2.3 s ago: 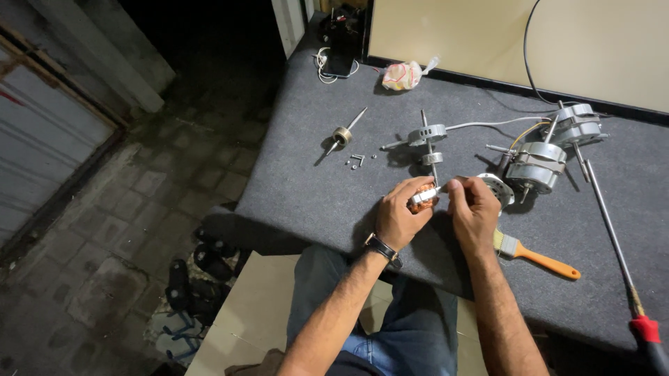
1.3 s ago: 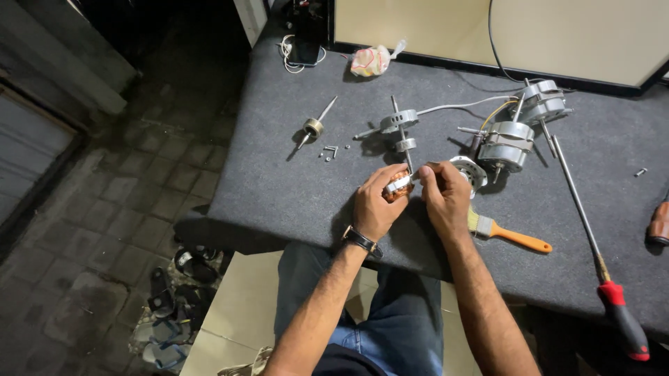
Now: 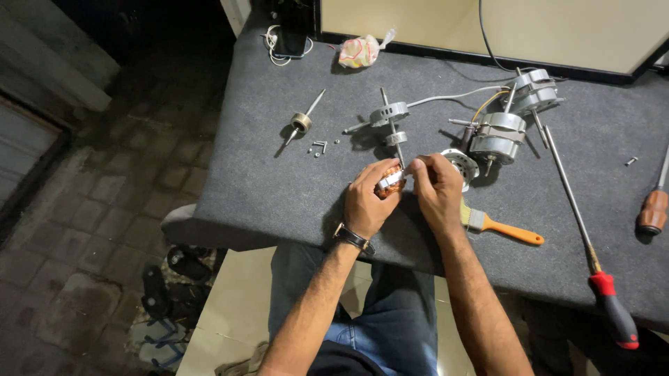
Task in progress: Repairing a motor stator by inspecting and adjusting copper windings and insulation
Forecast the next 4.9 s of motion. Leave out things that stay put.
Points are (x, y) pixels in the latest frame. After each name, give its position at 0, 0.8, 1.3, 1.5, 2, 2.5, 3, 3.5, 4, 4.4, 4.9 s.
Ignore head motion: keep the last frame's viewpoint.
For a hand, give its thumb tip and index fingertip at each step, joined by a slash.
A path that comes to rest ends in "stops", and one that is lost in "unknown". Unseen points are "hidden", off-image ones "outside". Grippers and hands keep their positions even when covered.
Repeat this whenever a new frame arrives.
copper-wound motor stator: (390, 182) (374, 175) (374, 173) (380, 144) (406, 121) (404, 123) (339, 84) (358, 81) (386, 97) (409, 107) (413, 124)
small thin gray sheet: (408, 170) (424, 167) (417, 166) (416, 165) (416, 153) (446, 99) (446, 102) (459, 97) (446, 102) (438, 105) (434, 106)
vented motor cover with rotor shaft: (389, 114) (389, 114) (389, 114) (389, 114) (389, 114) (389, 114) (389, 114) (397, 134) (383, 174) stops
left hand: (397, 187)/(398, 160) (370, 164)/(374, 159) (359, 168)/(369, 179) (379, 145)/(384, 139) (413, 113)/(410, 87) (413, 117)/(406, 98) (349, 91)/(339, 67) (363, 92)/(362, 70) (394, 101)/(397, 81) (408, 121)/(413, 85) (417, 112)/(417, 90)
right hand: (418, 157)/(411, 169) (432, 156)/(430, 173) (426, 156)/(427, 173) (423, 157)/(424, 173) (415, 150)/(419, 161) (454, 86)/(452, 99) (452, 95)/(448, 113) (467, 92)/(459, 101) (455, 98)/(447, 105) (445, 100)/(440, 107) (442, 100)/(437, 109)

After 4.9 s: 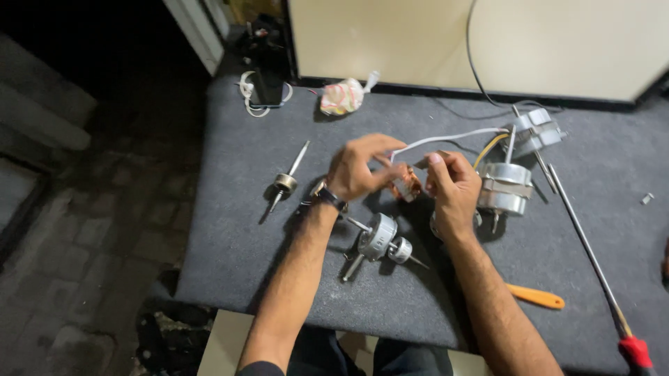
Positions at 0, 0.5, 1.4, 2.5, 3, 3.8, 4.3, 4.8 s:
copper-wound motor stator: (406, 183) (382, 193) (382, 193) (399, 182) (385, 132) (406, 154) (402, 163) (399, 169)
small thin gray sheet: (426, 162) (415, 164) (404, 164) (443, 158) (431, 156) (445, 154) (436, 156) (420, 162)
small knotted plastic bag: (343, 97) (265, 50) hidden hidden hidden hidden hidden hidden
left hand: (409, 174)/(407, 147) (288, 62)/(257, 56) outside/(273, 17) (410, 198)/(411, 166) (395, 136)/(395, 116) (410, 168)/(417, 135) (405, 177)/(419, 148) (403, 184)/(421, 153)
right hand: (435, 156)/(430, 164) (422, 157)/(420, 169) (407, 159)/(403, 172) (452, 156)/(447, 163) (439, 152)/(432, 157) (457, 147)/(451, 154) (444, 149)/(440, 154) (426, 155)/(426, 157)

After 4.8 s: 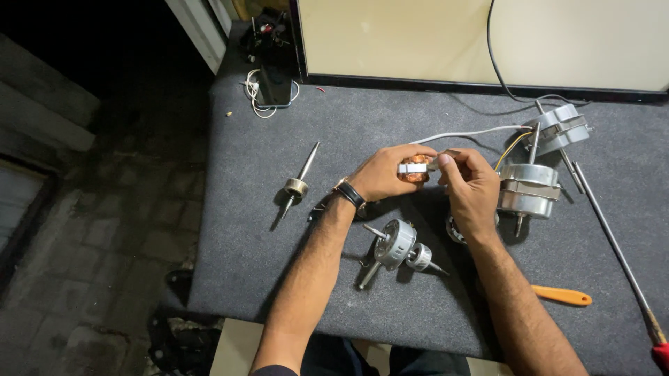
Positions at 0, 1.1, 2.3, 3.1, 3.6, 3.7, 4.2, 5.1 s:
copper-wound motor stator: (415, 169) (415, 170) (419, 170) (419, 170) (423, 154) (427, 162) (406, 166) (419, 170)
small thin gray sheet: (438, 162) (448, 159) (451, 162) (449, 164) (462, 157) (462, 157) (455, 157) (446, 163)
left hand: (420, 185)/(439, 153) (416, 185)/(435, 159) (423, 182)/(434, 160) (422, 182)/(435, 159) (425, 159)/(429, 136) (426, 170)/(437, 139) (419, 183)/(424, 156) (438, 178)/(440, 137)
right hand: (445, 155)/(444, 157) (440, 158)/(443, 165) (444, 161)/(450, 176) (442, 164)/(451, 178) (454, 158)/(456, 170) (455, 156)/(456, 168) (450, 157)/(452, 169) (436, 163)/(438, 173)

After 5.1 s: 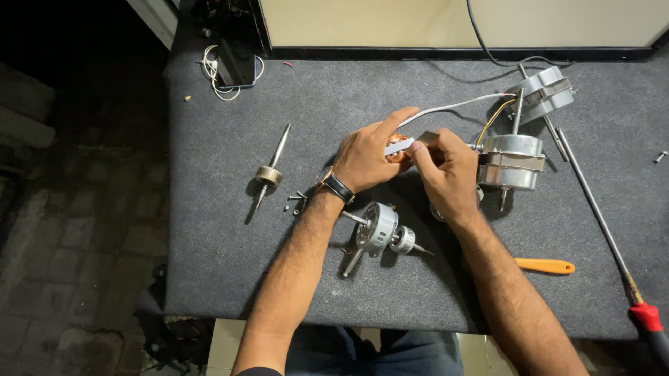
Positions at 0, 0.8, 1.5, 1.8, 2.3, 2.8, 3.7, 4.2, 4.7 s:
small thin gray sheet: (425, 139) (430, 139) (429, 136) (433, 135) (419, 139) (438, 131) (434, 136) stops
left hand: (418, 155)/(418, 110) (413, 161)/(418, 112) (413, 159)/(411, 102) (409, 160)/(410, 100) (412, 158)/(411, 102) (407, 172)/(414, 111) (405, 174)/(408, 118) (400, 167)/(410, 121) (399, 169)/(408, 124)
right hand: (415, 139)/(418, 149) (420, 140)/(422, 149) (422, 136)/(426, 145) (426, 133)/(431, 144) (408, 140)/(413, 147) (431, 130)/(431, 136) (422, 135)/(427, 152) stops

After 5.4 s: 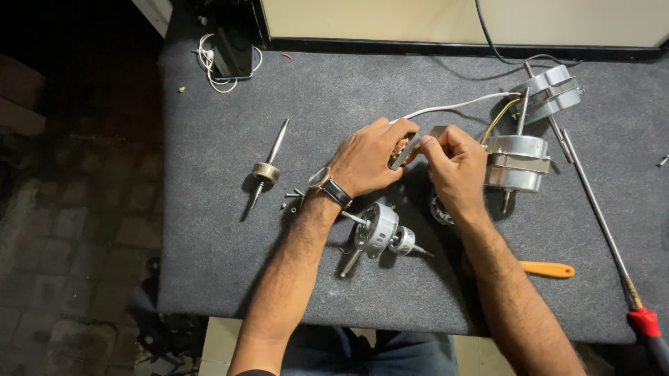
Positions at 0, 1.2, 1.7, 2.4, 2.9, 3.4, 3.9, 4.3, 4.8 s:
copper-wound motor stator: (403, 150) (401, 148) (402, 149) (403, 150) (391, 142) (390, 140) (389, 138) (397, 129) (393, 129)
small thin gray sheet: (435, 134) (437, 131) (434, 131) (434, 130) (444, 124) (438, 126) (436, 127) (418, 135) (421, 134)
left hand: (398, 171)/(414, 132) (400, 169)/(412, 129) (401, 168)/(416, 128) (401, 169)/(417, 131) (402, 165)/(410, 122) (403, 155)/(406, 126) (390, 148)/(403, 125) (393, 147)/(398, 106) (406, 158)/(398, 106)
right hand: (428, 137)/(434, 155) (427, 133)/(429, 152) (426, 135)/(429, 153) (430, 132)/(432, 151) (439, 124)/(439, 147) (433, 127)/(433, 146) (428, 131)/(431, 141) (418, 134)/(421, 129) (432, 135)/(429, 122)

